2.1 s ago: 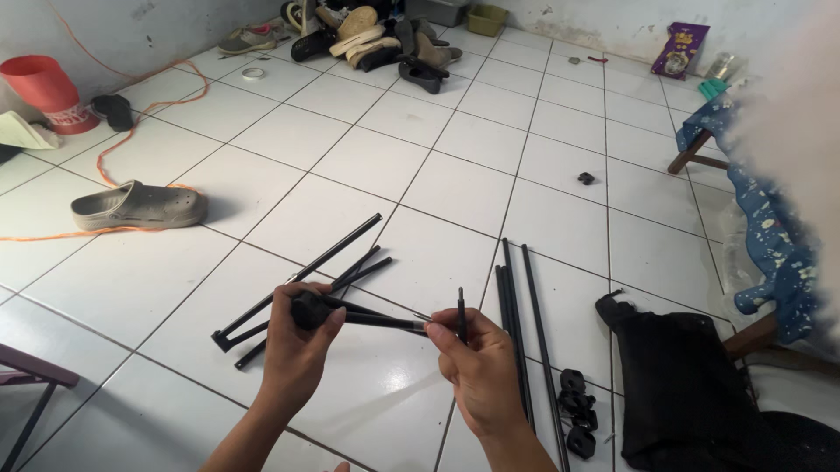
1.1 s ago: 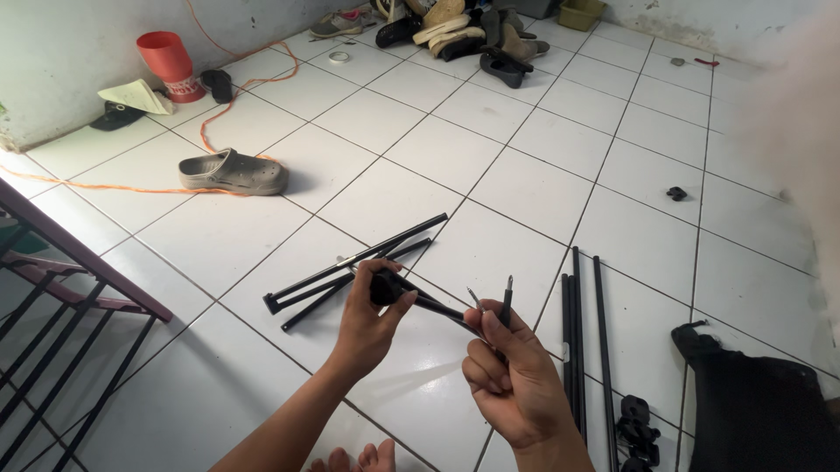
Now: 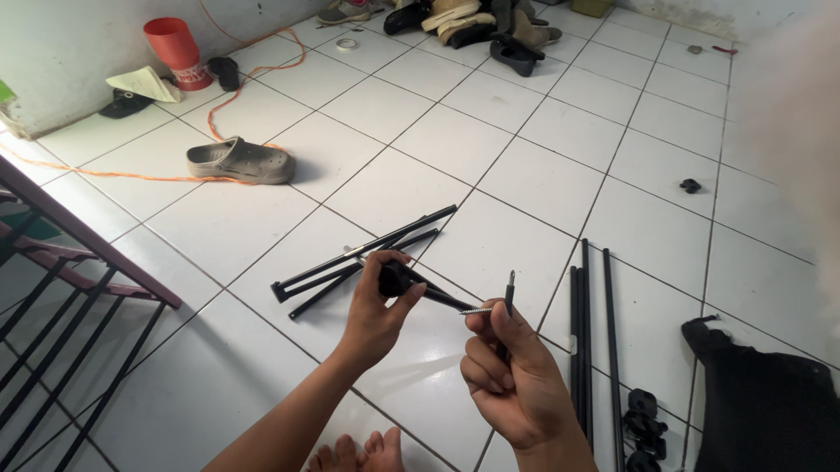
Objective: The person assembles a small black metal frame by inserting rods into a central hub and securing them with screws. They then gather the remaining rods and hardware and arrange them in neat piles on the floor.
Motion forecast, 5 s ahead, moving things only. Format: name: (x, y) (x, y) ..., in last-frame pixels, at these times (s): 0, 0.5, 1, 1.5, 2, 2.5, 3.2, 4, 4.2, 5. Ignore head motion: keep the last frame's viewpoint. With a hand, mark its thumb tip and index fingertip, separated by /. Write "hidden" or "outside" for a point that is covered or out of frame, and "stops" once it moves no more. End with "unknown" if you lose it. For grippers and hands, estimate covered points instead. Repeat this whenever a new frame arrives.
black folding rod frame: (362, 262) (371, 258) (377, 261) (409, 253) (336, 260) (379, 200) (434, 326) (424, 283) (435, 285) (384, 274)
crossed pair of black rods: (446, 299) (458, 305) (459, 307) (456, 305) (439, 298) (435, 318) (396, 322) (399, 310) (404, 317) (557, 351)
black plastic foot connector: (395, 278) (384, 275) (378, 273) (382, 272) (365, 267) (408, 272) (367, 228) (347, 192) (360, 215) (266, 204)
small black screwdriver: (509, 299) (602, 346) (650, 437) (648, 451) (615, 402) (480, 335) (409, 324) (512, 433) (431, 372) (572, 336)
small silver screw: (475, 311) (554, 338) hidden hidden hidden hidden hidden hidden hidden hidden
left hand: (423, 289)/(405, 266) (414, 286)/(396, 257) (409, 284)/(393, 256) (409, 286)/(388, 256) (398, 281)/(379, 241) (427, 301)/(424, 250) (380, 241)/(374, 223) (326, 191)/(367, 183) (346, 218)/(374, 207) (243, 213)/(280, 197)
right hand: (509, 301)/(488, 315) (577, 349)/(581, 342) (634, 443)/(637, 440) (628, 453)/(635, 450) (596, 402)/(601, 396) (472, 340)/(464, 316) (397, 326)/(390, 304) (493, 420)/(493, 410) (398, 382)/(422, 347) (553, 334)/(552, 353)

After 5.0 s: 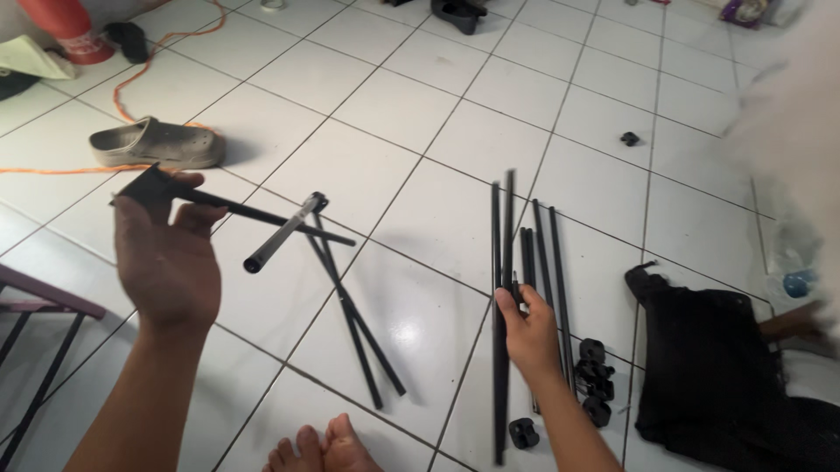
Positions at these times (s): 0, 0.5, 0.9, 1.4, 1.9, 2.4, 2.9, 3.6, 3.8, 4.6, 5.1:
black folding rod frame: (308, 256) (320, 244) (320, 241) (322, 249) (335, 250) (354, 252) (354, 251) (349, 271) (341, 274) (333, 281) (308, 264)
crossed pair of black rods: (504, 308) (514, 322) (513, 323) (517, 316) (512, 310) (506, 311) (506, 311) (518, 305) (507, 281) (471, 249) (471, 249)
bundle of black rods: (546, 288) (546, 288) (546, 288) (546, 288) (546, 288) (541, 295) (537, 291) (533, 282) (523, 258) (510, 259) (510, 259)
black plastic foot connector: (147, 191) (137, 202) (142, 201) (161, 214) (183, 206) (216, 209) (217, 210) (257, 217) (264, 216) (246, 223) (238, 222)
small black screwdriver: (517, 291) (518, 301) (513, 298) (510, 298) (523, 338) (544, 339) (536, 331) (522, 317) (506, 277) (367, 245) (337, 250)
left hand: (116, 205)/(166, 181) (103, 222)/(164, 208) (107, 219)/(168, 205) (129, 232)/(183, 210) (160, 224)/(204, 211) (190, 226)/(230, 213) (195, 228)/(233, 212) (230, 229)/(262, 206) (244, 226)/(275, 207) (205, 224)/(265, 214) (221, 226)/(261, 193)
right hand: (499, 292)/(500, 311) (506, 298)/(519, 295) (506, 297)/(517, 300) (502, 298)/(514, 294) (513, 342)/(527, 334) (530, 341)/(553, 333) (509, 335)/(549, 330) (507, 317)/(528, 310) (494, 286)/(498, 285) (376, 267)/(371, 250) (359, 266)/(344, 246)

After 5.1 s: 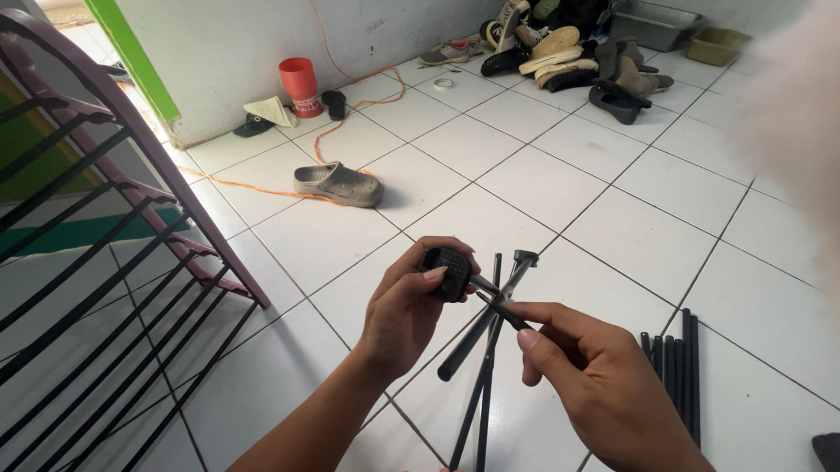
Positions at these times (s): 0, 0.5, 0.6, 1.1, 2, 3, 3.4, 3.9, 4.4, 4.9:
black folding rod frame: (491, 321) (504, 337) (498, 330) (515, 341) (524, 356) (513, 372) (516, 372) (521, 381) (519, 402) (523, 409)
black plastic foot connector: (446, 273) (448, 291) (448, 298) (455, 313) (495, 312) (513, 320) (520, 315) (543, 311) (565, 326) (565, 333)
small black screwdriver: (508, 315) (502, 318) (499, 320) (500, 335) (533, 326) (554, 338) (589, 355) (592, 341) (622, 368) (607, 357)
left hand: (436, 273)/(466, 253) (429, 278)/(463, 255) (427, 283)/(461, 259) (441, 303)/(469, 283) (521, 350)/(528, 295) (545, 362)/(540, 312) (545, 344)/(547, 298) (554, 343)/(560, 304) (586, 360)/(586, 317) (581, 365)/(585, 327)
right hand: (527, 336)/(512, 313) (521, 340)/(507, 316) (518, 340)/(506, 319) (521, 353)/(504, 342) (551, 331)/(526, 363) (580, 341)/(571, 369) (597, 334)/(558, 351) (594, 352)/(580, 333) (634, 352)/(617, 397) (618, 360)/(624, 400)

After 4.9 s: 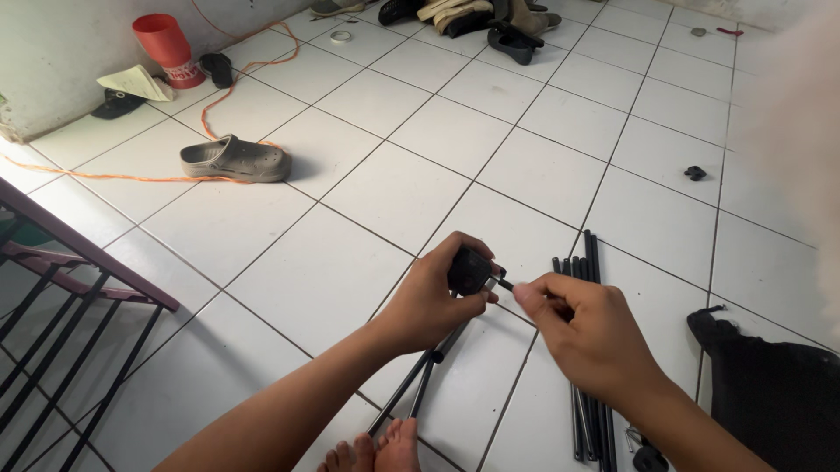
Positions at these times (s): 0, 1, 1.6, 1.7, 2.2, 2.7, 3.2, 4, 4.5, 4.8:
black folding rod frame: (438, 351) (436, 350) (444, 348) (445, 348) (444, 355) (447, 354) (445, 355) (445, 357) (450, 358) (453, 361)
black plastic foot connector: (469, 271) (454, 280) (453, 284) (455, 286) (456, 290) (456, 291) (455, 291) (456, 293) (458, 296) (462, 299)
small black screwdriver: (509, 286) (496, 293) (512, 274) (503, 284) (496, 290) (473, 309) (480, 307) (472, 317) (492, 304) (497, 305)
left hand: (486, 299)/(486, 263) (474, 304)/(468, 270) (473, 308)/(471, 275) (475, 312)/(472, 274) (478, 314)/(474, 278) (475, 320)/(474, 282) (477, 316)/(473, 281) (478, 323)/(475, 282) (484, 316)/(473, 284) (488, 319)/(476, 288)
right hand: (517, 287)/(527, 322) (496, 302)/(508, 307) (503, 287)/(511, 283) (486, 299)/(493, 282) (478, 303)/(486, 293) (477, 311)/(481, 290) (480, 313)/(480, 290) (480, 318)/(482, 291) (478, 310)/(490, 304) (483, 311)/(493, 300)

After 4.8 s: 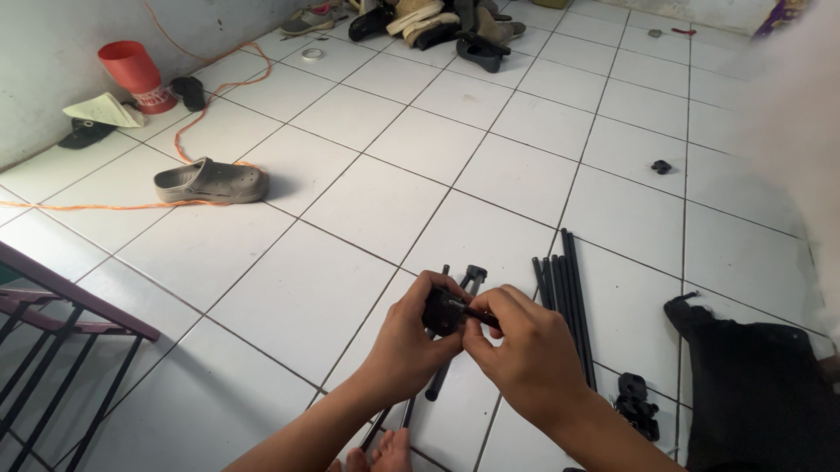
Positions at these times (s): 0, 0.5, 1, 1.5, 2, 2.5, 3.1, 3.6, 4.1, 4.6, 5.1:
black folding rod frame: (438, 374) (443, 361) (447, 335) (446, 344) (435, 361) (459, 335) (477, 333) (497, 331) (466, 345) (451, 379) (448, 380)
black plastic foot connector: (444, 311) (442, 307) (429, 298) (437, 303) (430, 301) (435, 300) (440, 297) (442, 306) (441, 304) (436, 310) (440, 311)
small black screwdriver: (478, 315) (474, 321) (616, 318) (553, 293) (516, 278) (629, 352) (653, 419) (640, 418) (616, 384) (489, 327) (495, 326)
small silver screw: hidden (468, 306) (570, 315) (507, 295) (475, 282) (581, 354) (628, 422) hidden hidden hidden hidden
left hand: (470, 329)/(457, 299) (459, 325)/(453, 294) (446, 315)/(440, 286) (461, 323)/(449, 287) (465, 315)/(448, 281) (445, 305)/(445, 291) (411, 290)/(436, 297) (404, 286)/(443, 306) (396, 287)/(460, 309) (403, 287)/(468, 305) (406, 289)/(466, 304)
right hand: (464, 322)/(474, 310) (475, 330)/(479, 320) (583, 323)/(572, 326) (535, 303)/(511, 313) (500, 284)/(470, 294) (596, 362)/(590, 354) (634, 430)/(638, 426) (623, 427)/(630, 427) (589, 376)/(589, 378) (439, 342)/(454, 279) (443, 344)/(456, 286)

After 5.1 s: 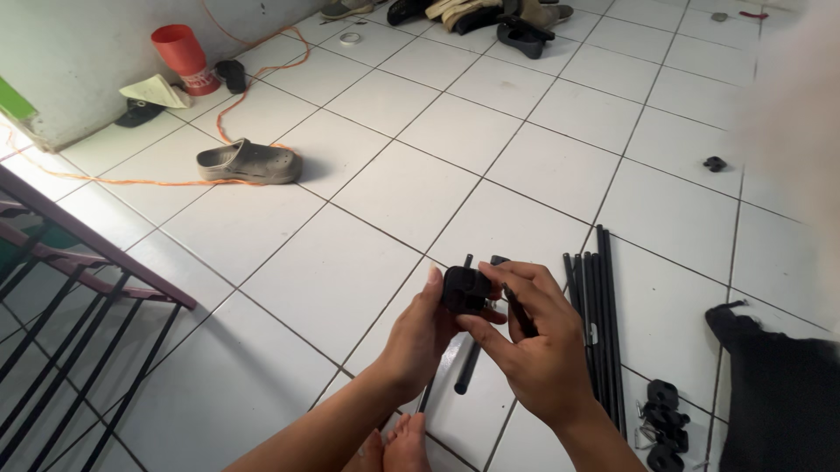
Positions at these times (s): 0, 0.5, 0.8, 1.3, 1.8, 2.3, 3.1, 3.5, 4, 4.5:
black folding rod frame: (467, 361) (477, 337) (483, 325) (508, 320) (514, 317) (501, 321) (494, 314) (496, 310) (490, 305) (498, 300)
black plastic foot connector: (465, 290) (552, 274) (583, 275) (658, 414) (649, 422) stops
small black screwdriver: (518, 311) (594, 295) (620, 289) (660, 414) outside hidden hidden hidden hidden hidden
left hand: (432, 267)/(490, 288) (431, 274)/(490, 296) (423, 269)/(480, 291) (422, 270)/(469, 292) (431, 264)/(475, 286) (437, 272)/(481, 291) (434, 267)/(477, 287) (423, 267)/(467, 286) (399, 264)/(439, 284) (417, 264)/(457, 280)
right hand: (465, 324)/(482, 268) (534, 304)/(551, 259) (566, 303)/(580, 263) (633, 427)/(652, 409) outside (410, 407)/(383, 407) (425, 402)/(372, 405) (423, 405)/(383, 408) stops

